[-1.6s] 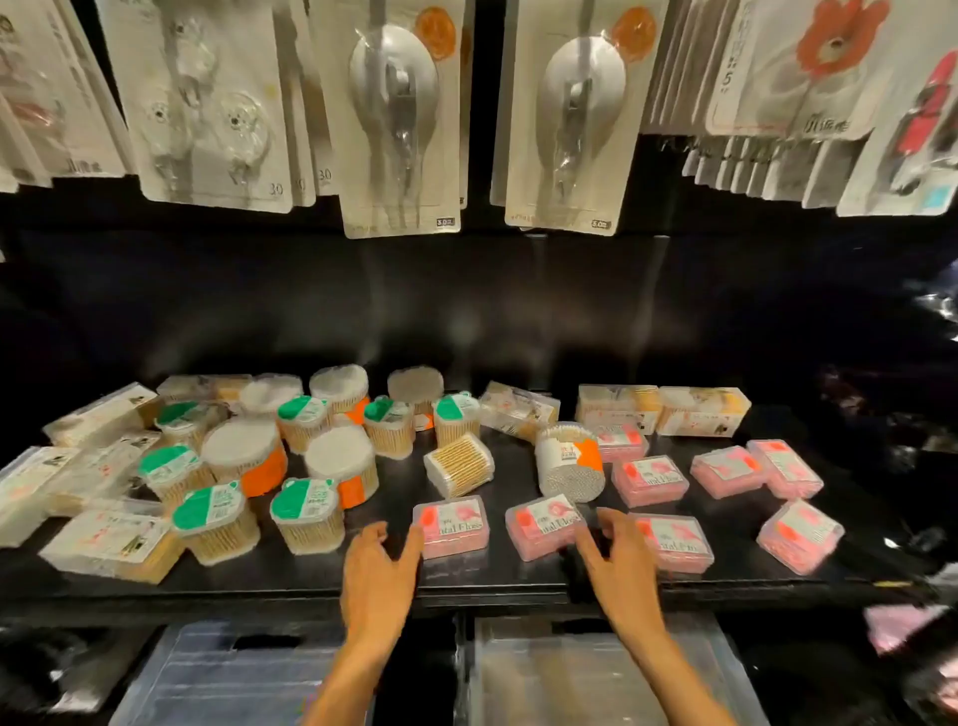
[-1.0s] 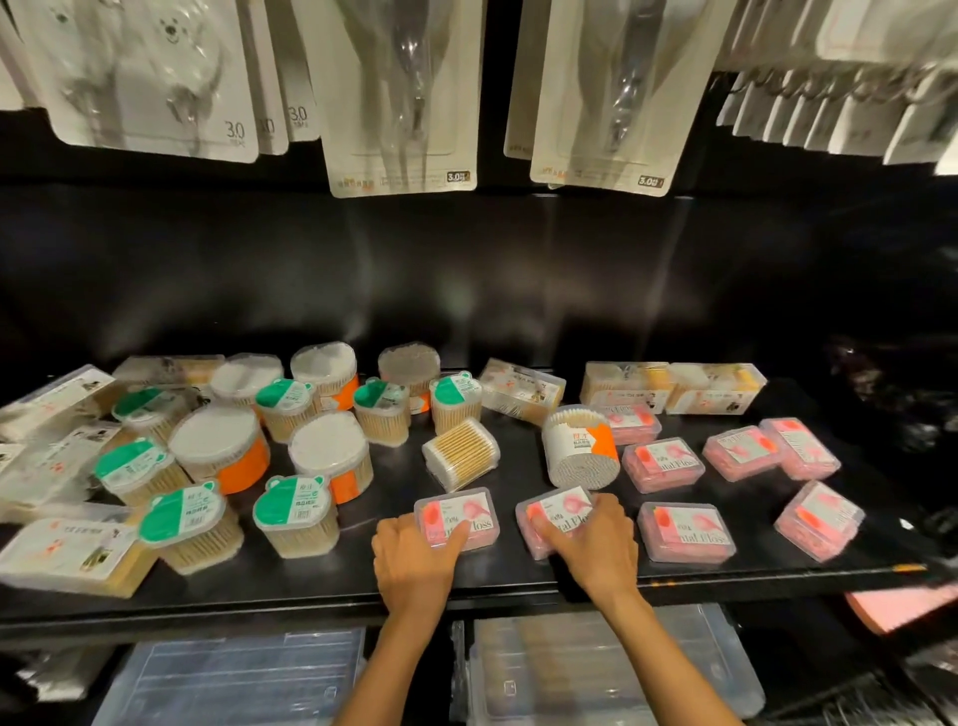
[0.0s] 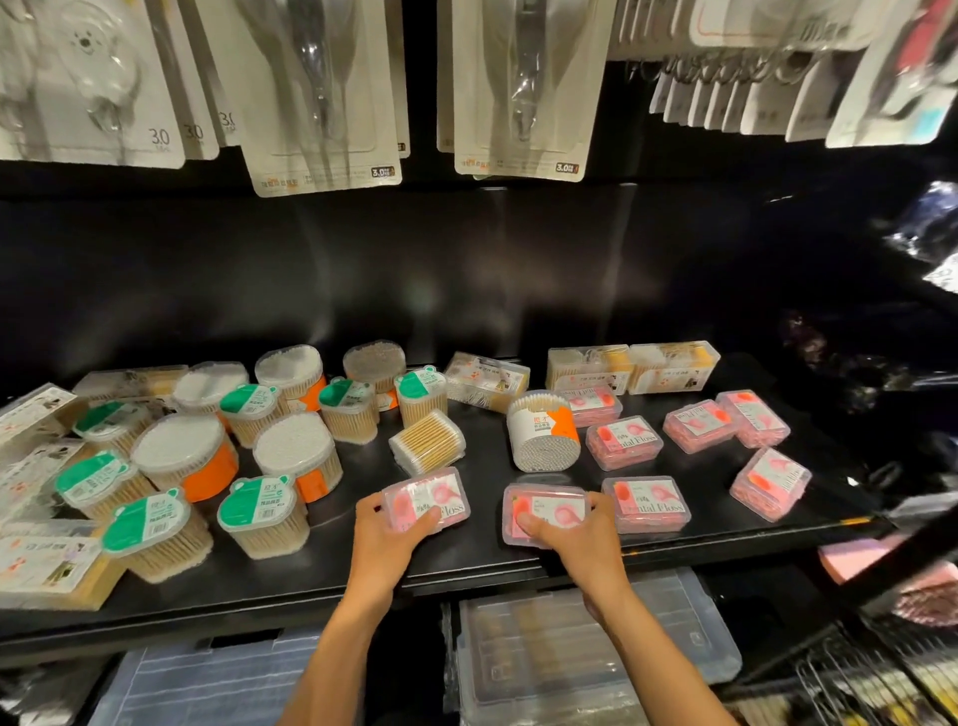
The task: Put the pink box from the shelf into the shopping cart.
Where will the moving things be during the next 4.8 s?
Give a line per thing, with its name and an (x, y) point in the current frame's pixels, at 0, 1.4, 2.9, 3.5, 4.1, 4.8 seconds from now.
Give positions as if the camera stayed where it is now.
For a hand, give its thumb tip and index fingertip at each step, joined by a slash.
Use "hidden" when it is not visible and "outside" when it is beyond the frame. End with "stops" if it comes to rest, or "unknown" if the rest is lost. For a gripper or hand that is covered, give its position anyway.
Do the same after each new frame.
pink dental floss box: (425, 500) outside outside outside outside outside
pink dental floss box: (545, 513) outside outside outside outside outside
left hand: (441, 513)/(405, 490) outside outside outside outside outside
right hand: (516, 517)/(562, 499) outside outside outside outside outside

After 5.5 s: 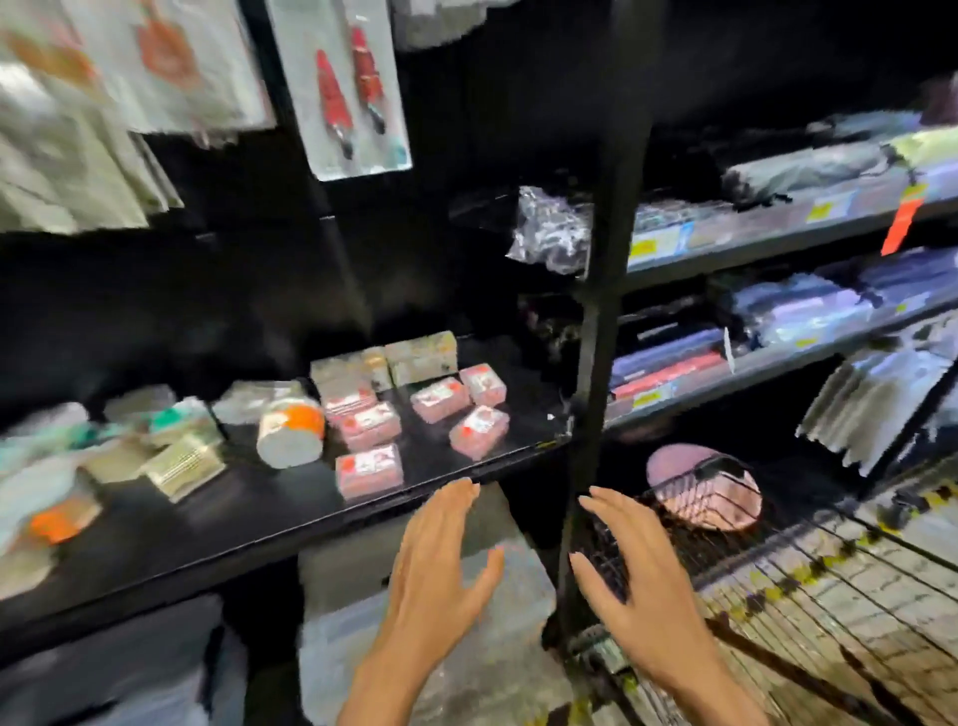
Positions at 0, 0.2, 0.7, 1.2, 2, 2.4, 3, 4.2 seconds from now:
pink dental floss box: (368, 470) (368, 470) (368, 470) (350, 471) (292, 473) (296, 476) (297, 478) (564, 502)
pink dental floss box: (370, 425) (370, 425) (370, 425) (364, 426) (384, 459) (386, 471) (384, 470) (664, 582)
left hand: (501, 544)/(480, 482) (393, 523)/(375, 473) (339, 461)/(321, 437) (345, 476)/(329, 461) (296, 478)/(283, 473) (308, 491)/(269, 468) (311, 495)/(274, 475) (561, 521)/(564, 497)
right hand: (572, 556)/(571, 500) (464, 525)/(469, 475) (380, 436)/(391, 405) (368, 422)/(370, 403) (375, 465)/(397, 434) (379, 475)/(403, 438) (382, 484)/(400, 440) (641, 572)/(663, 568)

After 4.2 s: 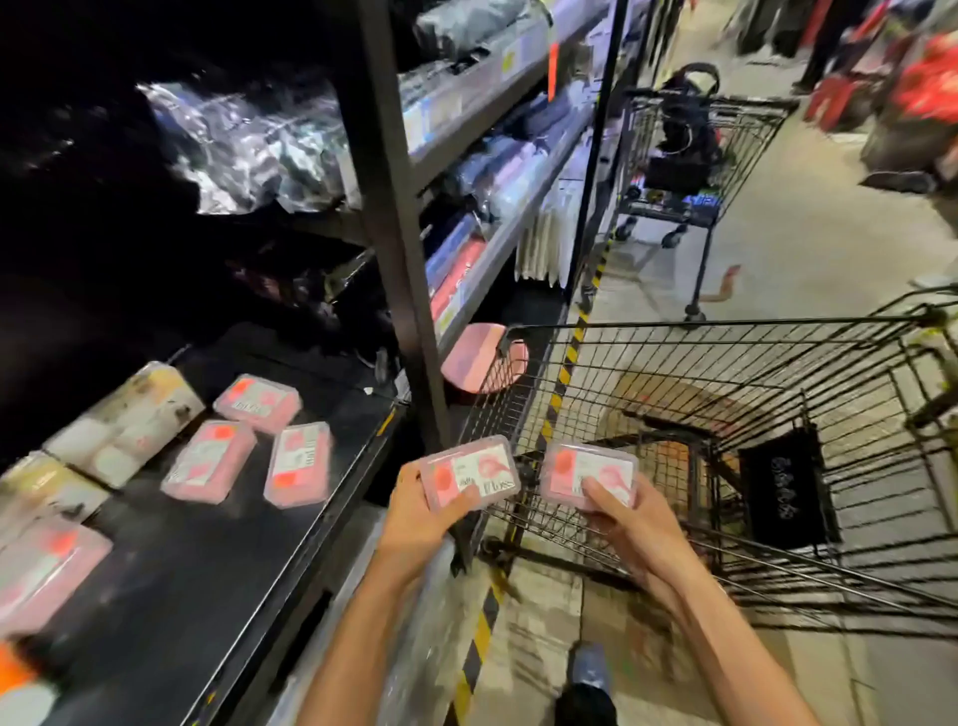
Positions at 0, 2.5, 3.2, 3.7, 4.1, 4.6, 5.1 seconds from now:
pink dental floss box: (469, 473) (647, 524) (650, 526) (651, 529) (651, 529) hidden hidden
pink dental floss box: (590, 476) (690, 543) (692, 545) (691, 538) (715, 490) hidden hidden
left hand: (483, 496)/(460, 466) (644, 537)/(629, 516) (636, 536)/(632, 516) (643, 514)/(622, 500) (626, 410)/(614, 399) (541, 454)/(479, 424) (292, 579)/(215, 560)
right hand: (579, 486)/(582, 465) (706, 548)/(716, 546) (715, 558)/(719, 535) (705, 558)/(708, 534) (654, 424)/(647, 418) (577, 418)/(541, 386) (358, 516)/(326, 469)

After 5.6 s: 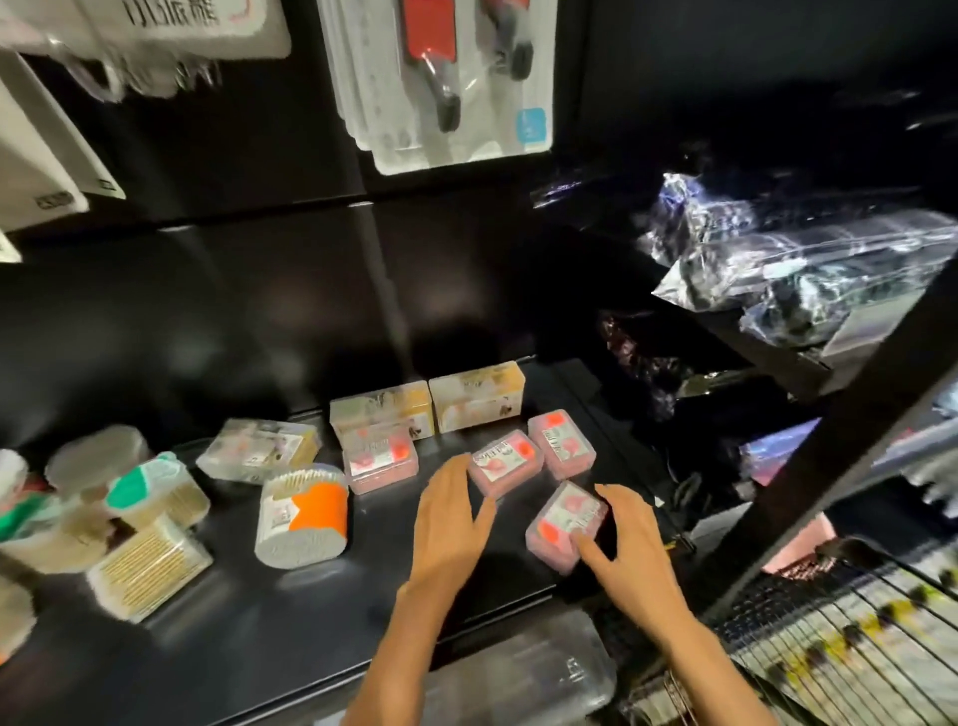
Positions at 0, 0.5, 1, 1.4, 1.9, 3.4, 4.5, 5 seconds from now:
pink dental floss box: (504, 463) (489, 482) (478, 497) (466, 511) (460, 537) outside outside outside
pink dental floss box: (566, 525) (568, 517) (567, 516) (565, 514) (583, 528) outside outside outside
left hand: (496, 490)/(473, 450) (501, 478)/(464, 478) (485, 498)/(444, 486) (483, 514)/(452, 514) (477, 559)/(439, 524) outside/(717, 716) outside unknown
right hand: (576, 537)/(592, 487) (563, 523)/(598, 486) (560, 512)/(591, 485) (546, 513)/(588, 498) (561, 561)/(603, 500) outside outside unknown

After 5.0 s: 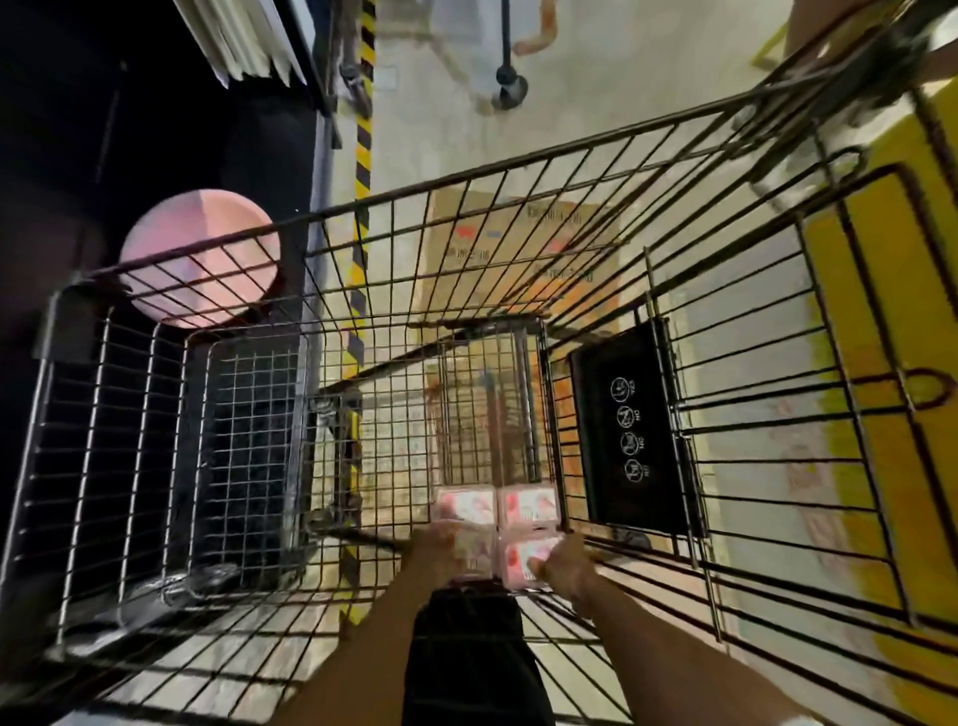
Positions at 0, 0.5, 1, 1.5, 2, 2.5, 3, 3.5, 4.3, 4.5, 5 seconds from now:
pink dental floss box: (456, 529) (464, 551) (467, 559) (463, 563) (463, 563) hidden hidden hidden hidden hidden hidden
pink dental floss box: (536, 531) (531, 555) (531, 560) (526, 571) (526, 571) hidden hidden hidden hidden hidden hidden

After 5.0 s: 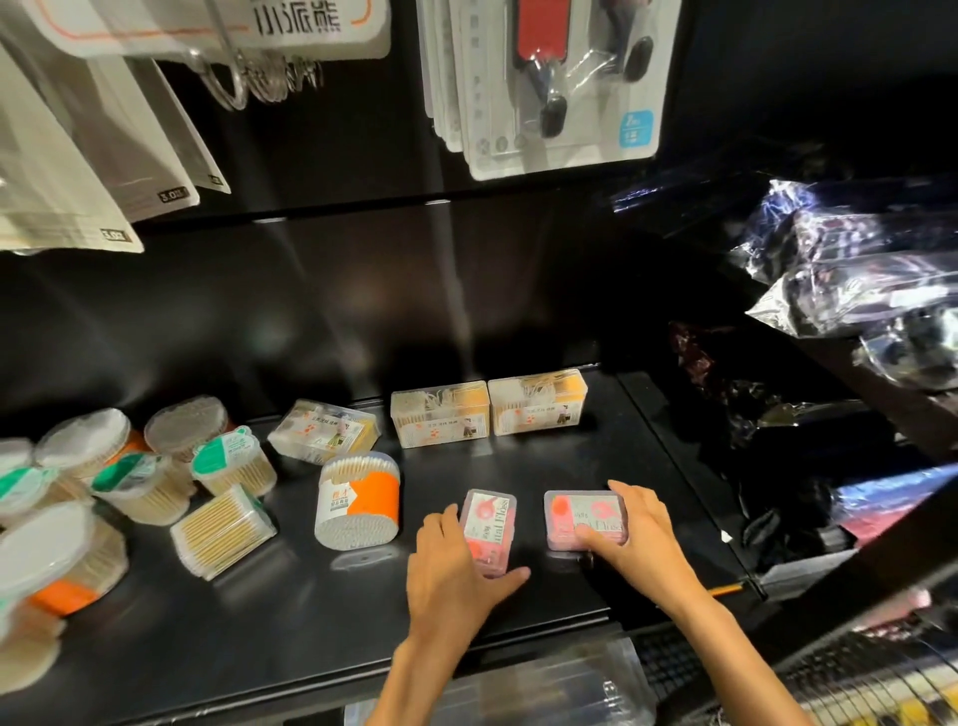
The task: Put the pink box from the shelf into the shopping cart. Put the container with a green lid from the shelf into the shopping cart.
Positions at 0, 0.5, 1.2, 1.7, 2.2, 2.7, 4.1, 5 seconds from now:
pink dental floss box: (486, 531) (488, 547) (484, 560) (483, 566) (651, 674) outside outside outside
pink dental floss box: (585, 519) (581, 525) (598, 549) (600, 560) outside outside outside outside
left hand: (522, 568)/(457, 504) (506, 562)/(473, 556) (491, 602)/(460, 549) (494, 596)/(471, 558) (638, 694)/(633, 641) outside outside outside
right hand: (577, 532)/(607, 474) (574, 535)/(599, 495) (592, 585)/(609, 545) (588, 582)/(605, 547) outside outside outside outside

